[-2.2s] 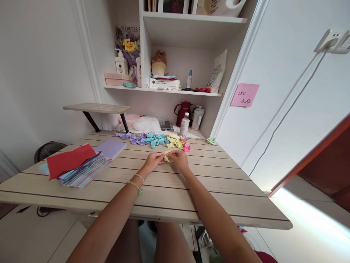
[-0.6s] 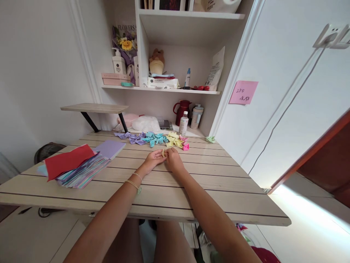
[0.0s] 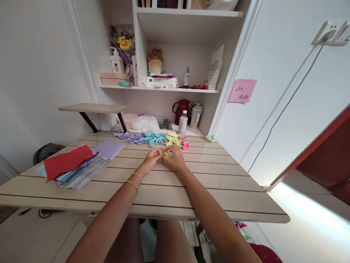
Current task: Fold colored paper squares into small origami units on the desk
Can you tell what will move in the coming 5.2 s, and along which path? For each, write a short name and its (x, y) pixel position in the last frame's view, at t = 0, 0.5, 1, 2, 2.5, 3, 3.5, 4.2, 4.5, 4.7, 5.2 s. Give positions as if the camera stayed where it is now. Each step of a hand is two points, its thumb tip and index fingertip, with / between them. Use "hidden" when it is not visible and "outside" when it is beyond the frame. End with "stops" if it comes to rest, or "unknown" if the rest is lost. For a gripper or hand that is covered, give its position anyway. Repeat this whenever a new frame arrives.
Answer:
left hand: (164, 155)/(164, 149) (166, 158)/(166, 149) (166, 158)/(167, 155) (161, 156)/(159, 151) (161, 155)/(160, 152) (164, 156)/(159, 154) (166, 157)/(165, 156) (165, 157)/(164, 154) (165, 159)/(165, 156) (165, 158)/(164, 156) (163, 155)/(162, 153)

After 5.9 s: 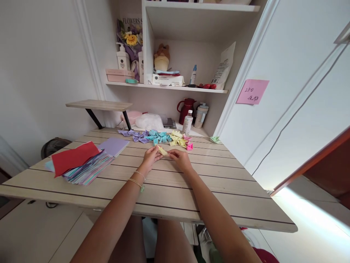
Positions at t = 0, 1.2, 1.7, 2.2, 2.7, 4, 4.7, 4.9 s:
yellow origami unit: (162, 151) (178, 136) hidden hidden hidden hidden hidden hidden
red paper square: (75, 157) (75, 157) (75, 158) (80, 155) (159, 152) (166, 150) (164, 154) (165, 153)
left hand: (160, 147)/(161, 148) (163, 148)/(162, 148) (160, 147)/(160, 147) (159, 148)/(160, 148) (159, 145)/(160, 143) (162, 149)/(156, 148) (165, 153)/(165, 151) (167, 157)/(167, 153)
right hand: (169, 156)/(167, 154) (181, 138)/(182, 137) (97, 158)/(90, 150) (95, 155)/(97, 157) (172, 147)/(171, 149) (176, 152)/(175, 149) (171, 160)/(168, 154) (172, 159)/(171, 155)

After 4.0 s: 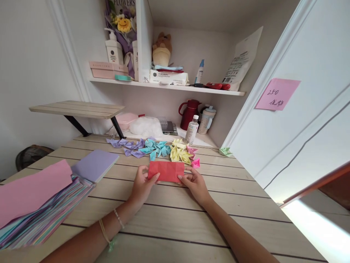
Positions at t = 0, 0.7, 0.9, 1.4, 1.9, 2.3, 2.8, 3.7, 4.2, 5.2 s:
red paper square: (166, 172) (163, 178) (165, 177) (164, 174) (175, 187) (169, 177) (167, 175) (172, 182) (172, 183) (173, 197)
left hand: (160, 174)/(153, 169) (164, 181)/(165, 175) (168, 188)/(167, 179) (166, 181)/(153, 163) (169, 189)/(171, 181) (168, 190)/(168, 173) (166, 181)/(159, 168) (168, 185)/(168, 187) (168, 183)/(169, 186) (169, 186)/(170, 180)
right hand: (180, 178)/(178, 171) (173, 192)/(169, 181) (175, 190)/(173, 183) (174, 187)/(172, 183) (173, 189)/(171, 179) (176, 189)/(172, 181) (176, 181)/(173, 176) (180, 180)/(177, 183) (178, 185)/(174, 173) (173, 191)/(169, 186)

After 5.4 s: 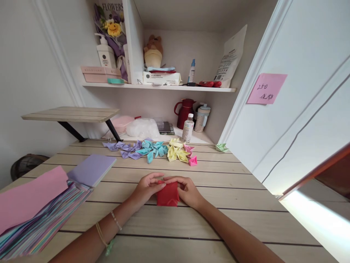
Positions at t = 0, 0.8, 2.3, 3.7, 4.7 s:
red paper square: (168, 194) (164, 183) (166, 177) (168, 191) (164, 186)
left hand: (166, 185)/(165, 176) (160, 176)/(159, 177) (162, 180)/(158, 180) (160, 180)/(165, 183) (162, 180)/(162, 179)
right hand: (172, 189)/(166, 184) (171, 187)/(169, 179) (173, 182)/(172, 173) (179, 187)/(170, 186) (167, 195)/(166, 184)

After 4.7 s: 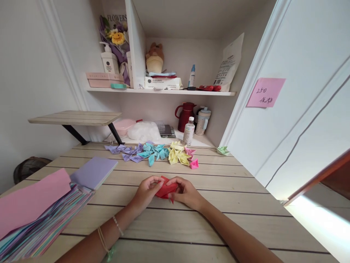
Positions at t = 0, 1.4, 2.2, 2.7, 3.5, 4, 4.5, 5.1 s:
left hand: (163, 183)/(164, 182) (169, 198)/(169, 184) (165, 185)/(164, 183) (165, 185)/(165, 183) (166, 189)/(168, 184) (166, 189)/(160, 178) (166, 187)/(166, 185) (164, 184)/(162, 184)
right hand: (169, 198)/(167, 187) (175, 181)/(177, 180) (172, 186)/(169, 187) (169, 192)/(167, 188) (176, 184)/(171, 175) (173, 184)/(171, 181) (170, 190)/(168, 183) (169, 194)/(170, 185)

